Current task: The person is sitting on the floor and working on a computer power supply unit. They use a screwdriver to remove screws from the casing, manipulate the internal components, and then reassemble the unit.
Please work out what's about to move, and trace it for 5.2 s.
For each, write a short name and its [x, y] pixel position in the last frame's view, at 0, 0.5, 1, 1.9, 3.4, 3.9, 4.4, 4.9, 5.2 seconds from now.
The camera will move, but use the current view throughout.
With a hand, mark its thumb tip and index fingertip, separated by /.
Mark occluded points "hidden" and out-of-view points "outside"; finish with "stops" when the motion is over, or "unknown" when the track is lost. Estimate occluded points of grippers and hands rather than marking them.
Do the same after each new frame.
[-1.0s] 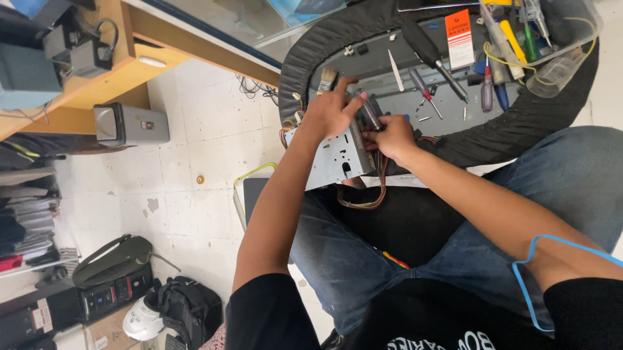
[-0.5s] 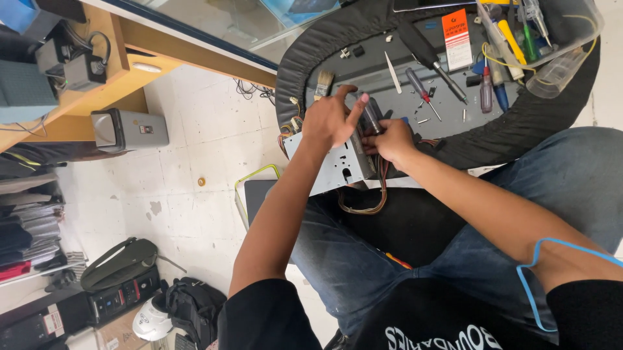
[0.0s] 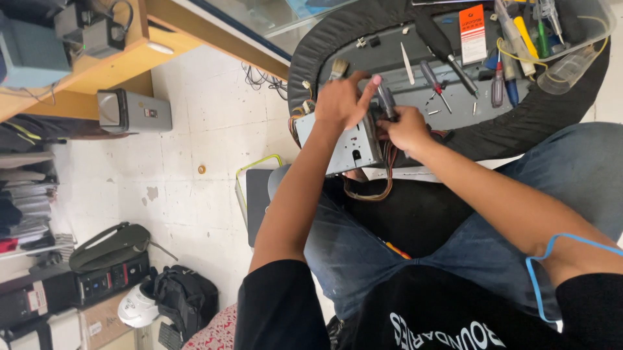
gray metal power supply unit: [341, 144] [337, 138] [341, 136] [338, 139] [353, 155] [341, 147] stops
large screwdriver with translucent purple handle: [387, 103] [392, 113] [373, 155] [375, 141] [375, 106] [368, 99] [365, 95] stops
left hand: [376, 83]/[368, 81] [299, 116]/[286, 113] [302, 118]/[294, 114] [303, 121]/[294, 116] [306, 137]/[312, 127] [297, 127]/[292, 115] [318, 105]/[313, 121] [315, 107]/[312, 105] [314, 111]/[311, 108]
right hand: [377, 123]/[379, 117] [401, 134]/[406, 135] [389, 160]/[397, 152] [389, 145]/[397, 144] [363, 138]/[377, 126] [353, 127]/[362, 112] [346, 127]/[355, 110] stops

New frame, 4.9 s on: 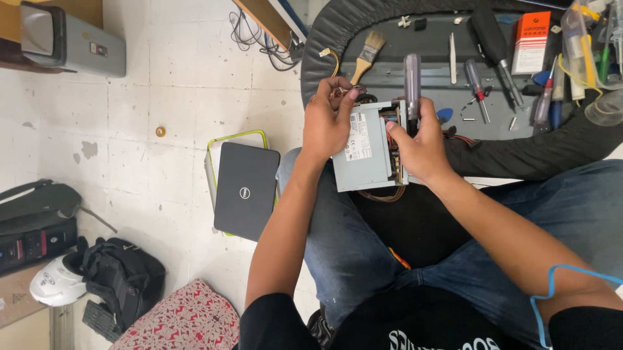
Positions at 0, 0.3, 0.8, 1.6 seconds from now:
left hand: [353, 93]/[348, 90] [350, 97]/[345, 93] [348, 90]/[342, 94] [366, 122]/[356, 100]
right hand: [388, 124]/[401, 107] [385, 126]/[400, 105] [387, 127]/[401, 107] [391, 138]/[401, 110]

